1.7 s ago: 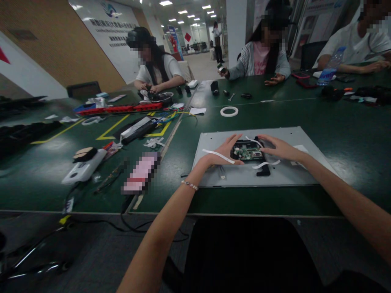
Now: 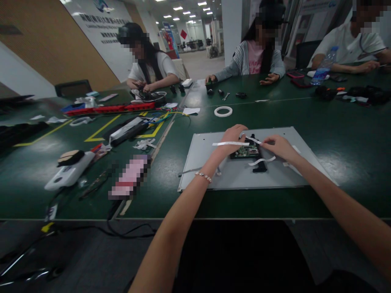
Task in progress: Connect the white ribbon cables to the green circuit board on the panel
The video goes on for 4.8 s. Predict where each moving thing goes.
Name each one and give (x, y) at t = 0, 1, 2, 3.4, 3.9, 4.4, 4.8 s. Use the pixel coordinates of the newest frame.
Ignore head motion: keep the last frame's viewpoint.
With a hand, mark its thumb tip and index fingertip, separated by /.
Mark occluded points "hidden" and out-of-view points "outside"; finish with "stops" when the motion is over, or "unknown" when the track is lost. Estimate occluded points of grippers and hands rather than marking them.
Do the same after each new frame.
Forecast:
white ribbon strip: (231, 143) (235, 147) (235, 147) (237, 148) (236, 146) (233, 145) (234, 152)
left hand: (243, 136)/(249, 130) (244, 142)/(251, 134) (244, 142)/(249, 135) (244, 142)/(251, 139) (244, 143)/(251, 139) (249, 134)/(249, 137) (252, 143)/(253, 147)
right hand: (261, 144)/(263, 146) (260, 142)/(262, 144) (261, 140)/(259, 142) (261, 146)/(261, 150) (264, 149)/(271, 149) (270, 150)/(277, 156) (272, 151)/(270, 149)

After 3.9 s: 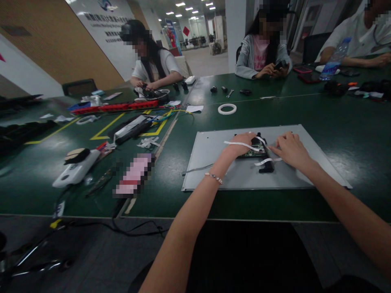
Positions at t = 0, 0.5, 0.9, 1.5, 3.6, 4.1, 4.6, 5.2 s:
white ribbon strip: (241, 144) (238, 143) (240, 150) (239, 147) (246, 162) hidden hidden (239, 152)
white ribbon strip: (268, 160) (271, 158) (267, 155) (272, 147) (261, 161) (264, 161) (267, 161) (258, 168)
left hand: (250, 141)/(257, 137) (256, 131)/(255, 134) (259, 141)/(259, 145) (270, 148)/(265, 156) (255, 164)/(251, 163) unknown
right hand: (270, 147)/(278, 147) (277, 148)/(284, 155) (280, 150)/(277, 148) (279, 142)/(276, 145) (265, 156)/(265, 158) (272, 147)/(271, 150) (266, 163)/(263, 159) (264, 159)/(255, 154)

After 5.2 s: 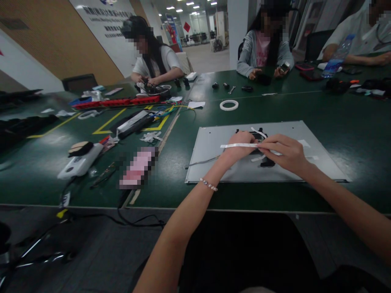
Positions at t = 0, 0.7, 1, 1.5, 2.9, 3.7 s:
grey rectangular display panel: (267, 152) (267, 152) (267, 152) (267, 152) (267, 152) (278, 151)
white ribbon strip: (240, 145) (234, 124) (228, 134) (229, 136) (230, 145) (247, 139)
left hand: (258, 143)/(251, 149) (222, 114)/(232, 134) (227, 132)/(227, 136) (230, 132)/(230, 134) (228, 139)/(225, 129) (215, 133)/(215, 123)
right hand: (265, 151)/(257, 146) (253, 137)/(252, 137) (246, 147)/(241, 147) (242, 153)/(237, 152) (235, 161)/(235, 157) (299, 146)/(296, 136)

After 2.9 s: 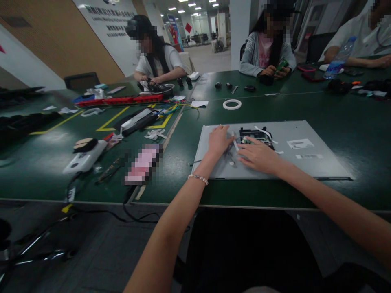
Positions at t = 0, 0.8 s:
grey rectangular display panel: (272, 151) (283, 148)
white ribbon strip: (235, 142) (251, 137)
left hand: (233, 137)/(230, 127) (220, 130)/(220, 121)
right hand: (240, 158)/(240, 154) (303, 144)/(299, 135)

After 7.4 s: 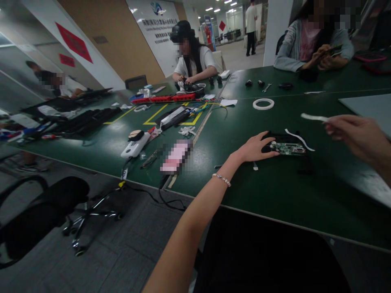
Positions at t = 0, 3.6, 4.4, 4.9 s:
green circuit board in black bracket: (288, 147) (285, 144) (279, 145) (278, 146)
white ribbon strip: (315, 118) (256, 150) stops

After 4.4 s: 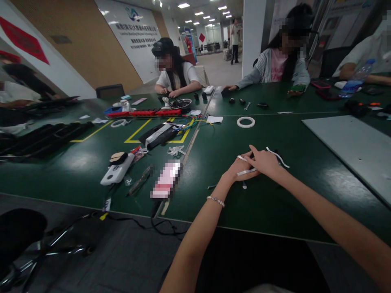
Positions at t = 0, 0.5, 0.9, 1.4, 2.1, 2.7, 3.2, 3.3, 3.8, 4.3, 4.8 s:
grey rectangular display panel: (357, 146) (357, 146) (357, 146) (359, 149) (344, 159) (303, 161) (288, 167) (288, 168) (287, 168) (279, 170) (275, 172)
green circuit board in black bracket: (265, 166) (264, 167) (264, 165) (269, 165) (268, 160) (266, 155) (267, 160) (269, 161) (270, 162) (264, 166) (267, 166)
white ribbon strip: (246, 159) (247, 159) (247, 159) (249, 157) (245, 150) (241, 146) (244, 150) (246, 153) stops
white ribbon strip: (246, 172) (248, 172) (248, 171) (247, 169) (239, 163) (237, 160) (239, 163) (242, 164) (242, 165) stops
left hand: (262, 172)/(260, 163) (263, 176)/(264, 159) (262, 175)/(261, 158) (260, 176)/(260, 161) (260, 168)/(258, 154) (258, 165)/(257, 149) (259, 170)/(258, 155) (260, 171)/(260, 156) (259, 169)/(258, 147) (256, 178)/(259, 152) (258, 176)/(263, 152)
right hand: (246, 158)/(251, 146) (249, 158)/(252, 150) (255, 159)/(256, 151) (339, 151)/(346, 146) (320, 165)/(319, 154) (294, 176)/(287, 161) (310, 168)/(301, 170) (316, 164)/(305, 165) (305, 169)/(304, 158) (298, 170)/(296, 158) (297, 170)/(292, 160)

